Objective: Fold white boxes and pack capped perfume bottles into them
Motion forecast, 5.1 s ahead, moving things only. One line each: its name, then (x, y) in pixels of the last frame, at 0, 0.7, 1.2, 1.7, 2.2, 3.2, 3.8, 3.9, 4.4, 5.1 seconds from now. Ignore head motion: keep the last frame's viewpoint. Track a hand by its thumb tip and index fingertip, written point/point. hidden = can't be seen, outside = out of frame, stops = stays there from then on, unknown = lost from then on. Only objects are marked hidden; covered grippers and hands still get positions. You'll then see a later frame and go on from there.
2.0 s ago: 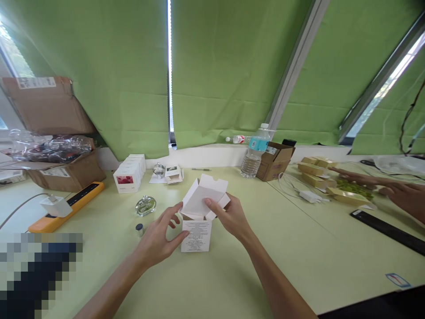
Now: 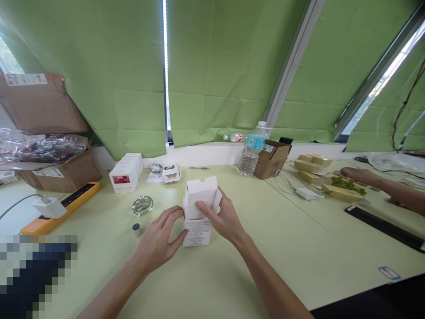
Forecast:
white printed carton: (197, 232) (197, 232) (194, 229) (191, 226) (191, 224) (182, 216) (180, 216) (180, 216) (180, 213) (185, 205)
white cardboard insert: (201, 198) (197, 198) (194, 199) (193, 200) (193, 201) (181, 202) (181, 202) (181, 202) hidden hidden
left hand: (184, 230)/(187, 215) (184, 229)/(186, 214) (185, 228)/(180, 210) (183, 225)/(178, 208) (182, 223)/(177, 208) (176, 218)/(169, 203) (175, 217)/(169, 201) (175, 217)/(167, 198) (174, 216)/(173, 201) (175, 221)/(175, 208)
right hand: (200, 202)/(202, 192) (204, 200)/(201, 194) (207, 200)/(207, 183) (207, 199)/(204, 190) (205, 200)/(202, 195) (198, 207)/(193, 204) (197, 208)/(190, 207) (197, 209)/(190, 207) (191, 217)/(189, 201) (193, 212)/(191, 204)

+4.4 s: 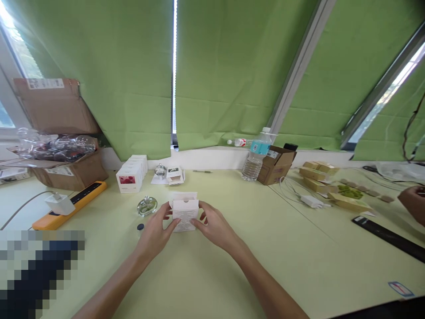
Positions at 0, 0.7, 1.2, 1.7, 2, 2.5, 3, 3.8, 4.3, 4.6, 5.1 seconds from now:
white printed carton: (185, 215) (190, 207) (197, 200) stops
small metallic perfume cap: (141, 229) (141, 229) (141, 229) (144, 226) (147, 225) (150, 222) (153, 219) (160, 219) (164, 220) (157, 219) (149, 221)
left hand: (178, 218)/(178, 203) (179, 223)/(179, 210) (179, 226)/(181, 223) (164, 213)/(164, 214) (157, 220)/(153, 218) (150, 228)/(152, 225) (156, 223)/(157, 221) (166, 221)/(168, 225) (169, 221)/(173, 214) (163, 217)/(165, 217) (142, 223)/(146, 223)
right hand: (195, 220)/(193, 204) (196, 215)/(195, 207) (203, 211)/(201, 203) (203, 206)/(208, 191) (217, 192)/(216, 186) (217, 195)/(214, 191) (197, 213)/(192, 210) (192, 218)/(186, 219) (191, 219)/(186, 221) stops

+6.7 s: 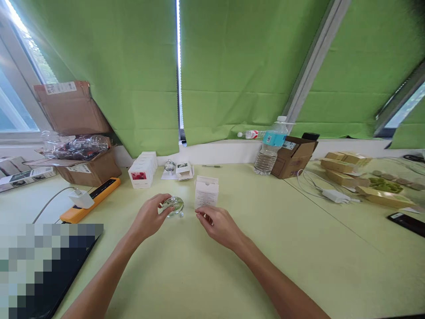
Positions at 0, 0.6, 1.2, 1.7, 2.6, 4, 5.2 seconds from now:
round glass perfume bottle: (173, 206) (178, 220) (171, 225) (164, 224) (163, 222) (182, 220) (184, 222)
tiny clear spray nozzle: (181, 214) (181, 214) (181, 214) (181, 214) (181, 214) (188, 204) (183, 207)
left hand: (173, 206)/(173, 199) (179, 222)/(179, 218) (170, 229)/(170, 221) (164, 226)/(162, 218) (163, 227)/(162, 219) (182, 223)/(184, 218) (185, 223)/(189, 218)
right hand: (202, 216)/(196, 216) (200, 219)/(193, 218) (198, 221)/(192, 220) (195, 222)/(192, 224) (187, 210)/(190, 221) (191, 207)/(188, 206) (188, 211)/(184, 209)

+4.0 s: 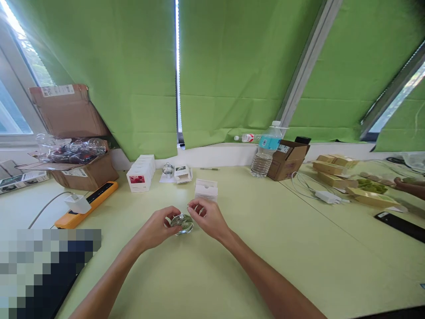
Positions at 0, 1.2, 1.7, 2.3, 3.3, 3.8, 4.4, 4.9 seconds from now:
left hand: (182, 226)/(184, 222) (185, 226)/(189, 222) (187, 225)/(189, 223) (185, 208)/(189, 214) stops
right hand: (191, 210)/(188, 209) (188, 215)/(184, 213) (187, 216)/(182, 213) (187, 217)/(183, 216) (186, 216)/(183, 218) (186, 216)/(182, 217) (186, 218)/(182, 216) (186, 226)/(184, 219)

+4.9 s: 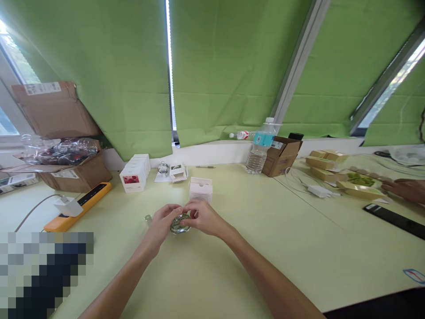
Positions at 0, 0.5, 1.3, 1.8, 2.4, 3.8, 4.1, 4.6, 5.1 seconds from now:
left hand: (183, 208)/(185, 210) (181, 208)/(185, 210) (181, 208)/(183, 211) (181, 208)/(183, 211) (181, 208)/(185, 211) (154, 197)/(151, 199) (153, 216)/(150, 210) (149, 222)/(149, 221) (154, 216)/(150, 216)
right hand: (181, 225)/(179, 217) (181, 225)/(179, 217) (182, 215)/(181, 214) (182, 216)/(180, 216) (182, 217)/(179, 215) (189, 202)/(189, 211) (191, 204)/(194, 215) stops

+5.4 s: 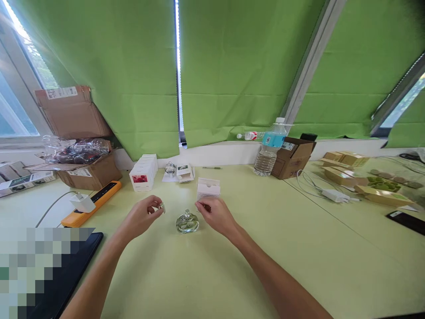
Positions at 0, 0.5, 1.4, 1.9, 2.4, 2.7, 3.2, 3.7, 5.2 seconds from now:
small metallic perfume cap: (161, 207) (170, 199) (187, 203) (187, 204) (188, 205) (187, 206) stops
left hand: (166, 209)/(164, 207) (173, 202)/(172, 195) (187, 209)/(186, 203) (188, 210)/(189, 204) (188, 211)/(189, 206) (188, 212)/(190, 207) (188, 212)/(190, 208) stops
right hand: (199, 204)/(203, 215) (198, 202)/(197, 211) (192, 206)/(188, 210) (191, 206)/(189, 211) (191, 207)/(189, 214) (191, 208)/(189, 214) (191, 209)/(188, 215) stops

